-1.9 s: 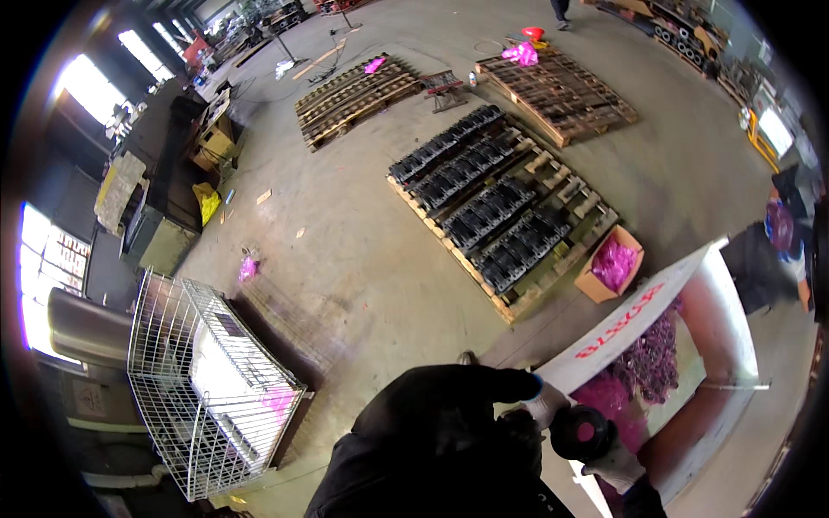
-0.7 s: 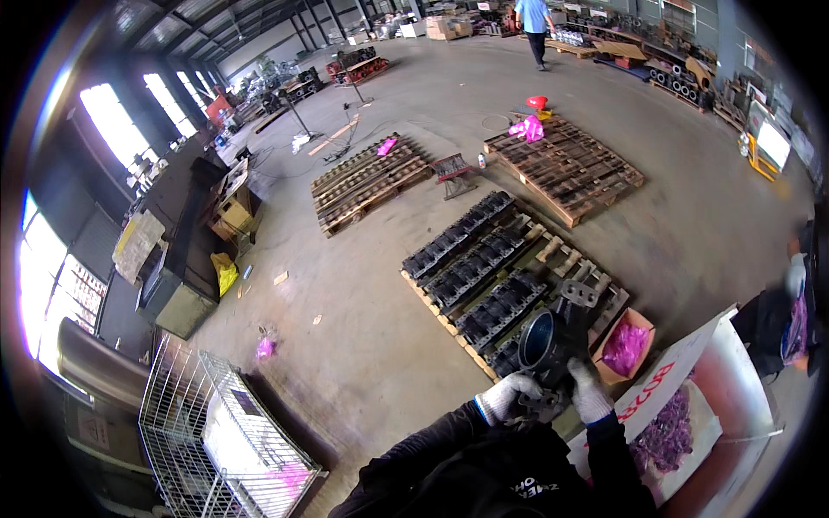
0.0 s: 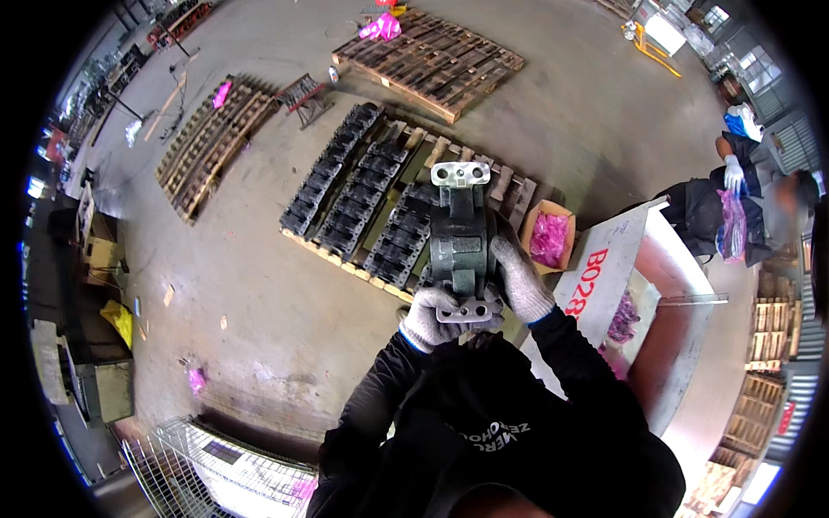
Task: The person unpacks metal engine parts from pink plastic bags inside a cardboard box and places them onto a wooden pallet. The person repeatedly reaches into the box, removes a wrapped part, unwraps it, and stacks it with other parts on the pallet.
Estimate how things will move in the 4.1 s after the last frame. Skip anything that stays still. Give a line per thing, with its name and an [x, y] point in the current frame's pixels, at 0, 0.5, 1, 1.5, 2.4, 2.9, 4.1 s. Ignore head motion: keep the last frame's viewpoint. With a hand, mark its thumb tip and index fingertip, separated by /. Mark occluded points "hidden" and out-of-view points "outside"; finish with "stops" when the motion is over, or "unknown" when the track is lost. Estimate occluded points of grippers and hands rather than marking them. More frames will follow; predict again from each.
black metal engine mount: [461, 243] [389, 220] [432, 212] [495, 243] [471, 217] [436, 175] [429, 183]
left hand: [448, 305]/[482, 276] [412, 288]/[447, 265] [452, 283]/[460, 265] [525, 278]/[533, 276] [506, 281]/[507, 283] [476, 299]/[481, 300] [475, 279]/[482, 281]
right hand: [494, 241]/[487, 212] [431, 245]/[442, 207] [447, 262]/[438, 250] [511, 272]/[507, 280] [497, 240]/[492, 243] [447, 186]/[450, 182] [443, 196]/[447, 186]

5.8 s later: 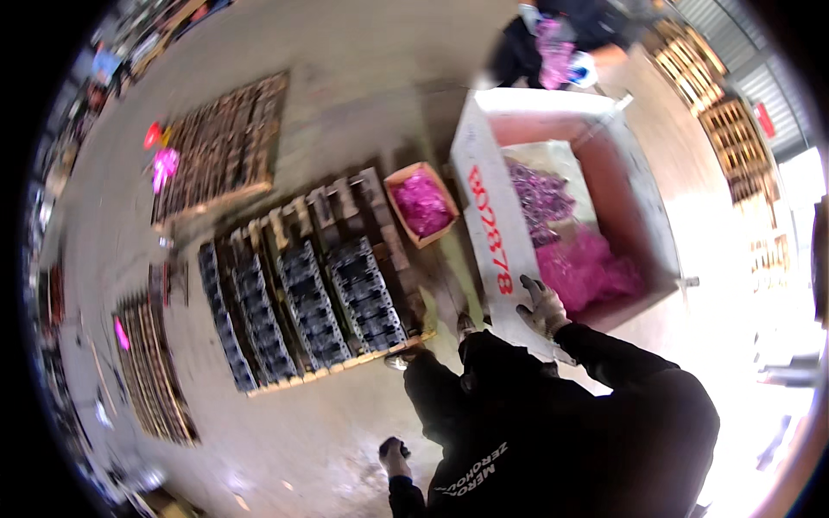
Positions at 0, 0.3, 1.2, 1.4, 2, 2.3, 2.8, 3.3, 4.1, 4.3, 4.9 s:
bunch of pink plastic bags: [583, 269] [583, 269] [583, 269] [583, 269] [583, 269] [583, 269] [567, 291] [540, 296] [542, 299] [548, 293] [536, 303]
left hand: [396, 439]/[394, 438] [379, 427]/[380, 430] [381, 411]/[377, 406] [402, 387]/[399, 384] [577, 300]/[576, 286] [577, 309]/[582, 285] [537, 313]/[520, 288] [538, 332]/[539, 329] [534, 302]/[532, 295] [540, 282]/[542, 265] [519, 313]/[511, 312]
right hand: [521, 311]/[525, 280] [539, 334]/[548, 315] [538, 328]/[537, 317] [540, 334]/[539, 324] [596, 315]/[597, 292] [600, 283]/[590, 274] [598, 281]/[598, 260] [557, 327]/[555, 325] [575, 294]/[576, 288] [559, 314]/[551, 313] [562, 302]/[558, 292]

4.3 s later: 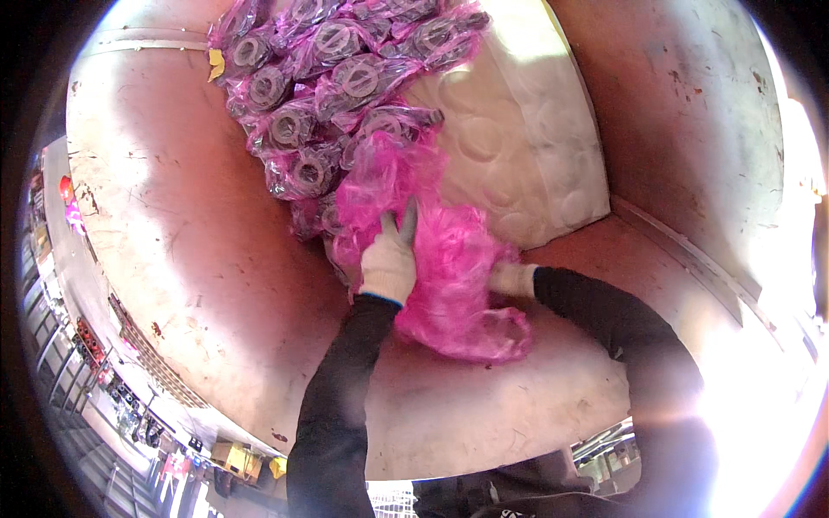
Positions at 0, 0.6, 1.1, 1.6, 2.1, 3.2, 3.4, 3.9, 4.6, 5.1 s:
bunch of pink plastic bags: [434, 253] [407, 275] [391, 348] [412, 367] [304, 516] [160, 461] [141, 451] [99, 368] [194, 111] [217, 95]
left hand: [400, 244]/[404, 202] [381, 289]/[374, 283] [409, 386]/[396, 358] [378, 350]/[386, 329] outside/[358, 517] [150, 472]/[133, 452] [126, 454]/[108, 442] [89, 393]/[98, 363] [195, 366]/[203, 364] [161, 320]/[179, 324]
right hand: [464, 289]/[457, 276] [457, 280]/[453, 255] [415, 333]/[405, 320] [442, 398]/[414, 373] outside/[334, 512] [156, 437]/[161, 410] [144, 427]/[152, 399] [114, 353]/[120, 327] [204, 118]/[207, 104] [222, 119]/[231, 101]

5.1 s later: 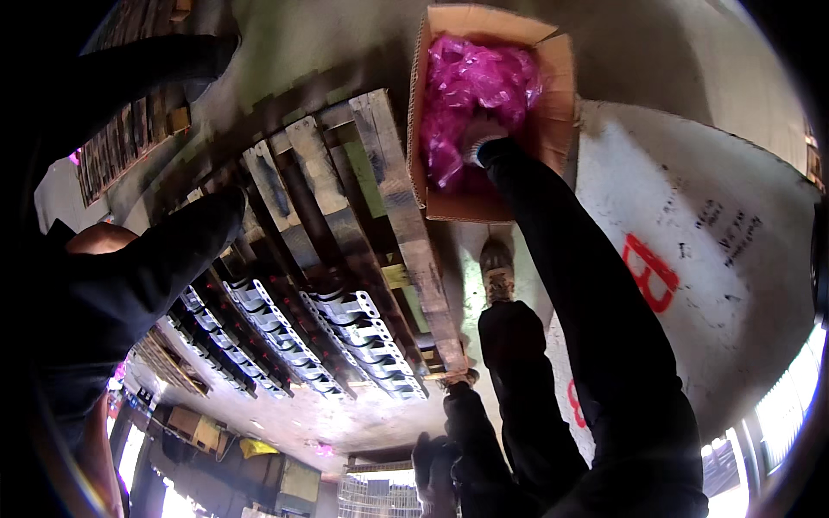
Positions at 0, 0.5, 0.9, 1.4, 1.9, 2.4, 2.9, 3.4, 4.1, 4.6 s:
bunch of pink plastic bags: [473, 104] [481, 127] [491, 138] stops
pink plastic bag: hidden hidden [657, 293] [640, 157] [467, 133] [513, 114] stops
black metal engine mount: [617, 359] [617, 359] [617, 359] [617, 359] [617, 359] [617, 359] [617, 359] [570, 328] [629, 363] [672, 389]
pink plastic wrapping bag: [617, 359] [617, 359] [617, 359] [617, 359] [617, 359] [617, 359] [617, 359] [570, 328] [629, 363] [672, 389]
left hand: [446, 454]/[427, 438] [448, 491]/[444, 470] outside/[420, 500] [434, 495]/[426, 480] [463, 493]/[451, 475] [459, 500]/[452, 480] [617, 483]/[632, 469] [659, 444]/[666, 438] [668, 437]/[670, 424] outside/[575, 513]
right hand: [461, 140]/[472, 118] [518, 170]/[523, 137] [540, 393]/[547, 359] [606, 183]/[604, 156] [473, 213]/[470, 199] [552, 495]/[559, 492] [607, 394]/[605, 382] [587, 322]/[588, 312] [598, 328]/[601, 309] [657, 434]/[667, 407]

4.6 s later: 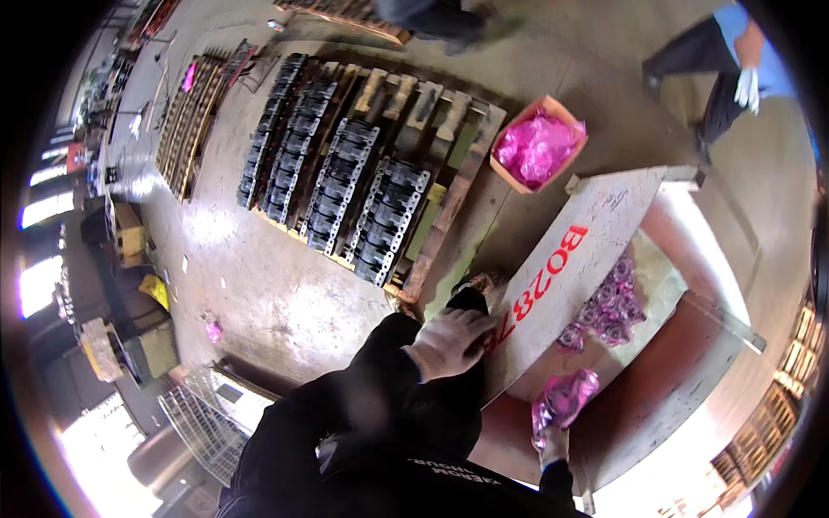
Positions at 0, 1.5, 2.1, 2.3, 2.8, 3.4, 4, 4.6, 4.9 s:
black metal engine mount: [565, 399] [269, 397] [279, 401] [284, 400] [265, 392] [271, 389] [276, 388] [262, 383] [260, 388]
pink plastic wrapping bag: [565, 399] [271, 402] [279, 403] [281, 400] [269, 403] [266, 387] [264, 378] [231, 343] [229, 328]
left hand: [484, 347]/[495, 320] [243, 347]/[284, 310] [250, 338]/[298, 310] [252, 345]/[295, 310] [233, 348]/[260, 316] [245, 345]/[260, 321] [239, 338]/[255, 314] [224, 340]/[235, 315] [219, 333]/[238, 307]
right hand: [540, 432]/[554, 417] [300, 426]/[300, 416] [335, 461]/[315, 439] [348, 462]/[333, 445] [350, 465]/[338, 452] [357, 450]/[341, 435] [362, 429]/[352, 421] [376, 398]/[379, 364] [269, 423]/[283, 411]

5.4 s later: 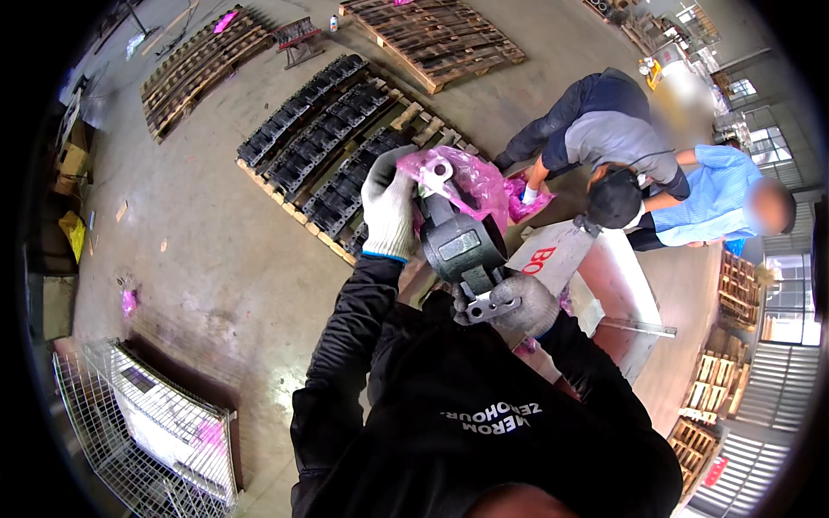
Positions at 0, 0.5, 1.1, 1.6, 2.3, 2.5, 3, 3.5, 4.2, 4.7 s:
black metal engine mount: [460, 243] [457, 257] [474, 229] [501, 196] [477, 242] [463, 247] [455, 258] [399, 256] [431, 244] [419, 239]
pink plastic wrapping bag: [460, 179] [410, 203] [413, 248] [446, 216] [448, 251] [483, 226] [481, 241] [507, 225] [542, 199] [527, 195]
left hand: [411, 160]/[411, 148] [373, 170]/[381, 160] [370, 243]/[375, 232] [409, 177]/[414, 195] [446, 242]/[454, 229] [432, 271]/[438, 264] [448, 289]/[452, 284] [411, 283]/[408, 280] [444, 263]/[441, 264] [434, 257]/[430, 257]
right hand: [497, 297]/[462, 280] [491, 312]/[456, 296] [503, 271]/[464, 264] [527, 217]/[502, 219] [496, 255]/[492, 264] [503, 260]/[499, 263] [482, 231]/[494, 244] [519, 216]/[522, 215] [537, 214]/[559, 207] [516, 198]/[525, 190]

